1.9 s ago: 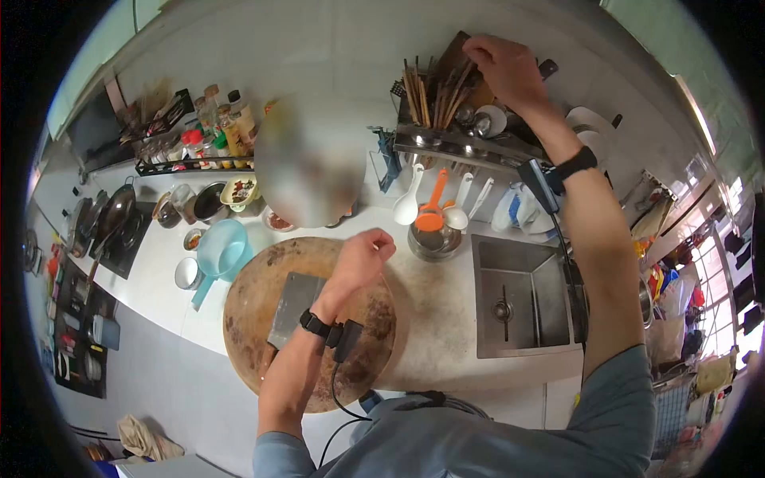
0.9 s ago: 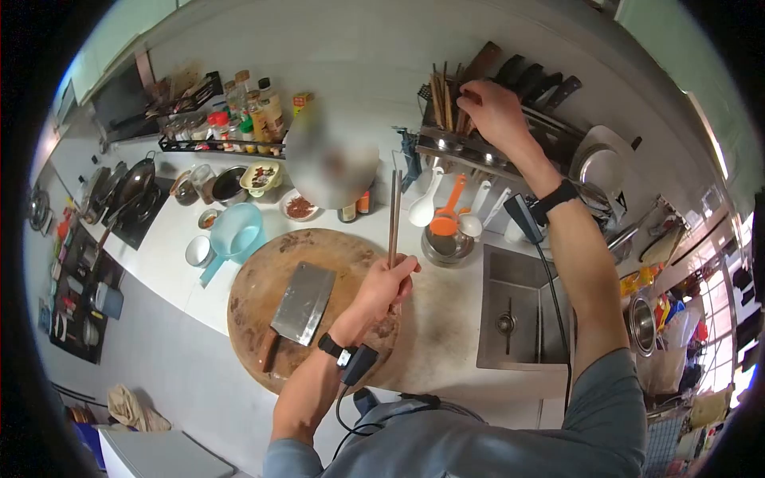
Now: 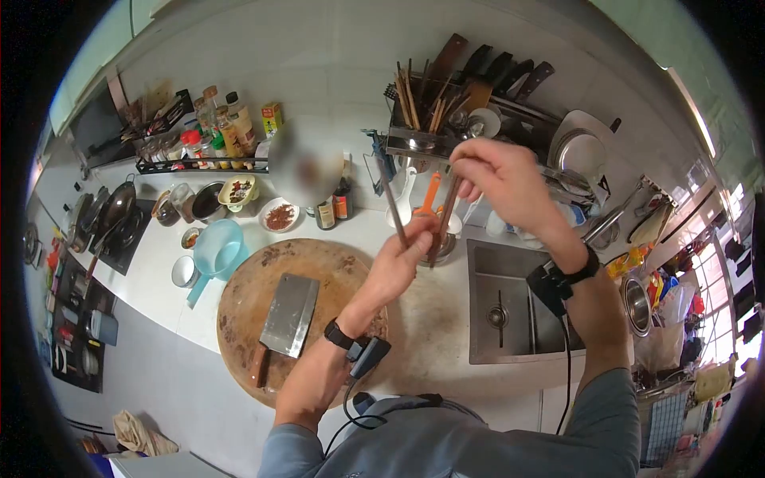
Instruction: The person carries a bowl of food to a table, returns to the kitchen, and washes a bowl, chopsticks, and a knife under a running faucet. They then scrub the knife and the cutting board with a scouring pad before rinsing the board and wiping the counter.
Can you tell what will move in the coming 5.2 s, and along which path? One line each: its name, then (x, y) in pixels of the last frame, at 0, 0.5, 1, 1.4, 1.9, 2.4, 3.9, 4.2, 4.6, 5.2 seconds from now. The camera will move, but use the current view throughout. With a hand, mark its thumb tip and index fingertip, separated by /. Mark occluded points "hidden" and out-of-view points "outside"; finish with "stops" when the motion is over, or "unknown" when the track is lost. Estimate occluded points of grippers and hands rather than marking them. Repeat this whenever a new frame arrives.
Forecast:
bunch of wooden chopsticks: (393, 209) (363, 228) (352, 233) (363, 217) (395, 251) (350, 276) (345, 297) (339, 337) (300, 366) (197, 335)
left hand: (426, 231)/(433, 218) (378, 249)/(384, 263) (373, 255)/(374, 265) (388, 227)/(398, 236) (412, 264)/(422, 259) (371, 285)/(378, 297) (352, 324)/(359, 328) (352, 359)/(360, 367) (325, 399)/(332, 394) (191, 444)/(196, 444)
right hand: (461, 159)/(455, 160) (431, 51)/(437, 50) (436, 53)/(437, 53) (575, 105)/(570, 94) (442, 206)/(436, 204) (443, 109)/(445, 96) (349, 297)/(351, 299) (323, 345)/(323, 341) (289, 380)/(296, 382) (191, 342)/(198, 340)

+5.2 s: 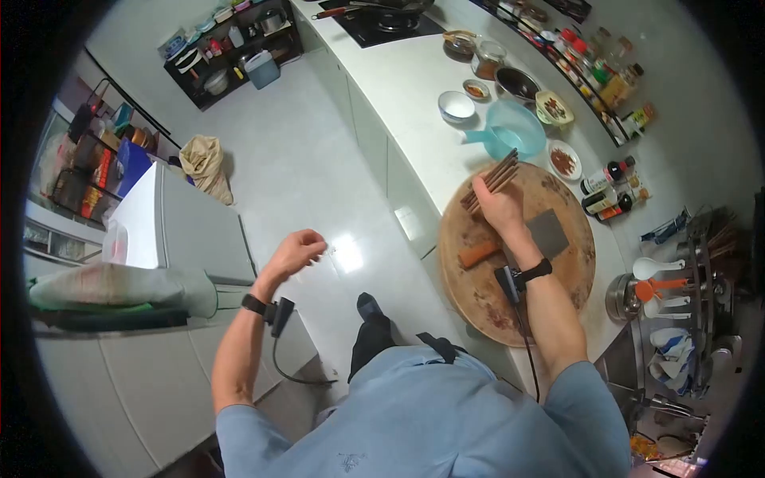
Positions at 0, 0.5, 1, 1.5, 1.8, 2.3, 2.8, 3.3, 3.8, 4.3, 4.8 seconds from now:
bunch of wooden chopsticks: (491, 183) (333, 166) (300, 103) (313, 77) (318, 76) (326, 69) (317, 66) (277, 54) (218, 72) (197, 86) (183, 120)
small white bowl with blue pattern: (455, 106) (455, 106) (455, 106) (455, 106) (455, 103) (439, 86) (432, 77) (395, 49) hidden hidden hidden
left hand: (324, 246)/(324, 248) (309, 193)/(320, 198) (295, 117)/(299, 123) (308, 86)/(306, 92) (311, 85)/(309, 90) (320, 78)/(319, 83) (312, 75)/(312, 80) (273, 61)/(273, 65) (221, 74)/(223, 75) (201, 88)/(201, 91) (184, 120)/(184, 125)
right hand: (478, 180)/(481, 186) (317, 167)/(321, 175) (290, 105)/(293, 111) (417, 96)/(411, 105) (448, 106)/(443, 109) (440, 97)/(435, 99) (436, 87)/(436, 96) (361, 68)/(358, 71) (282, 64)/(281, 66) (249, 56)/(250, 57) (215, 61)/(217, 61)

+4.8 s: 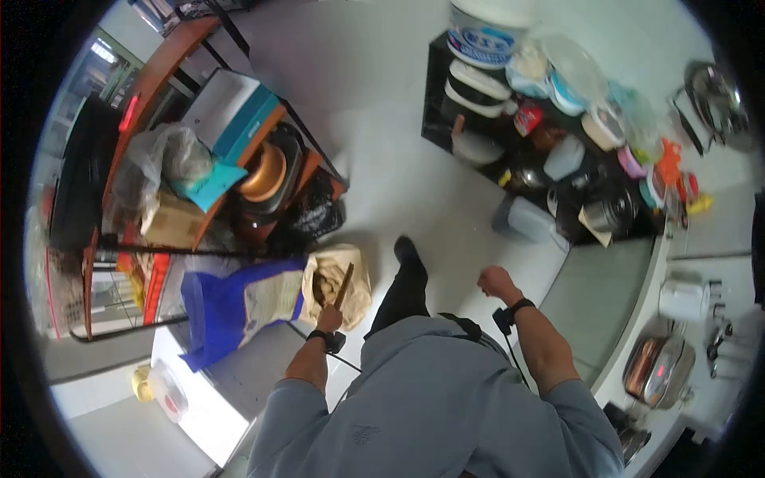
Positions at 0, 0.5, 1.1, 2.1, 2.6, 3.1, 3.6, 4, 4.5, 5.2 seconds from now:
bunch of wooden chopsticks: (342, 290) (363, 138) (320, 74) (291, 46) (305, 21) (308, 6) outside outside outside outside
left hand: (340, 310)/(335, 310) (353, 152)/(349, 155) (314, 79)/(315, 85) (286, 49)/(287, 53) (297, 23)/(297, 27) (297, 7)/(296, 10) outside outside outside outside
right hand: (480, 284)/(482, 286) (444, 147)/(449, 148) (372, 59)/(372, 60) (320, 29)/(322, 30) (320, 9)/(321, 11) outside outside outside outside outside

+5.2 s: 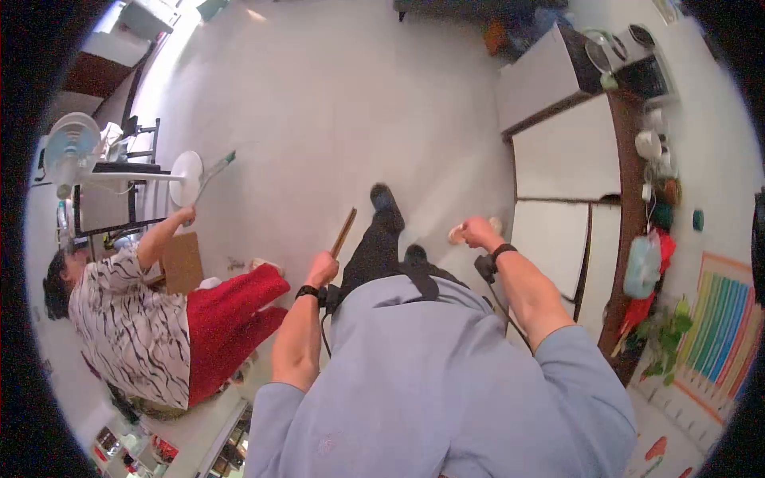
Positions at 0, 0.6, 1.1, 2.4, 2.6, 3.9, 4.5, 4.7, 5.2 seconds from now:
bunch of wooden chopsticks: (342, 237) (326, 78) (270, 28) outside outside outside stops
left hand: (334, 262)/(333, 265) (314, 81)/(314, 87) (266, 24)/(266, 30) outside outside outside outside outside outside
right hand: (465, 232)/(464, 234) (417, 61)/(418, 66) outside outside outside outside outside outside outside

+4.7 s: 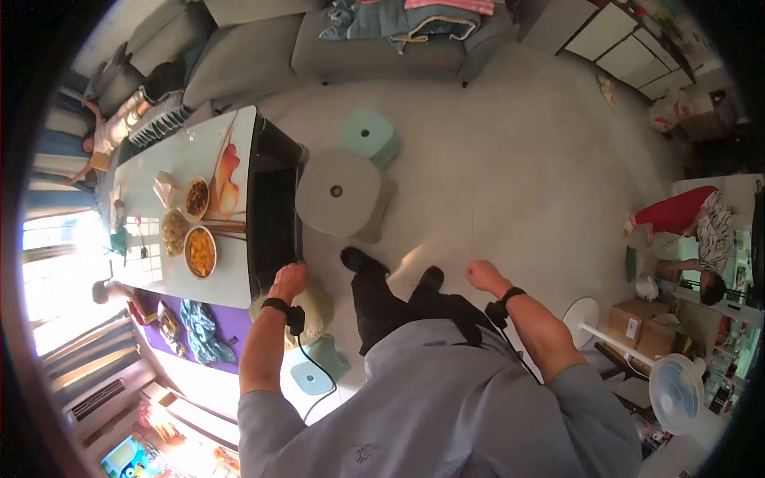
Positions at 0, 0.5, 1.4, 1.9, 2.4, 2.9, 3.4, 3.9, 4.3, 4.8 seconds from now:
left hand: (303, 273)/(302, 274) (420, 235)/(414, 239) (558, 85)/(556, 87) (587, 72)/(586, 72) (622, 63)/(621, 63) (682, 87)/(680, 88) (696, 107)/(697, 109) (712, 136)/(711, 136) (718, 162)/(717, 162) (726, 211)/(726, 210)
right hand: (469, 274)/(471, 275) (527, 239)/(525, 243) (601, 100)/(598, 103) (633, 94)/(632, 96) (665, 100)/(663, 101) (686, 107)/(684, 107) (699, 116)/(698, 117) (713, 146)/(711, 146) (718, 170)/(717, 169) (726, 217)/(725, 216)

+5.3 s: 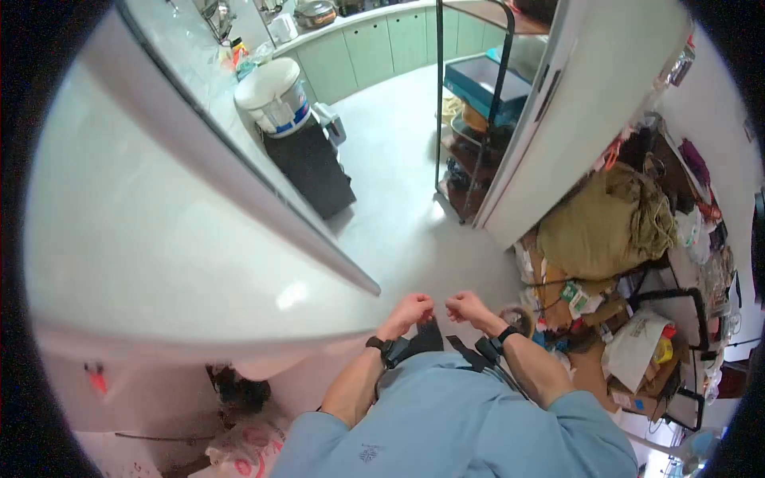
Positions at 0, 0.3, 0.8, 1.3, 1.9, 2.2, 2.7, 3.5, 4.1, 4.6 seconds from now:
left hand: (435, 303)/(434, 308) (429, 250)/(430, 254) (391, 181)/(394, 183) (384, 127)/(385, 130) (358, 72)/(359, 75) (359, 61)/(359, 62) (381, 31)/(382, 32) (450, 3)/(450, 5) outside outside
right hand: (447, 303)/(448, 307) (438, 245)/(441, 251) (404, 166)/(407, 171) (393, 132)/(395, 136) (393, 84)/(394, 87) (393, 68)/(394, 70) (412, 28)/(411, 29) (471, 19)/(470, 20) (481, 1)/(480, 2) outside

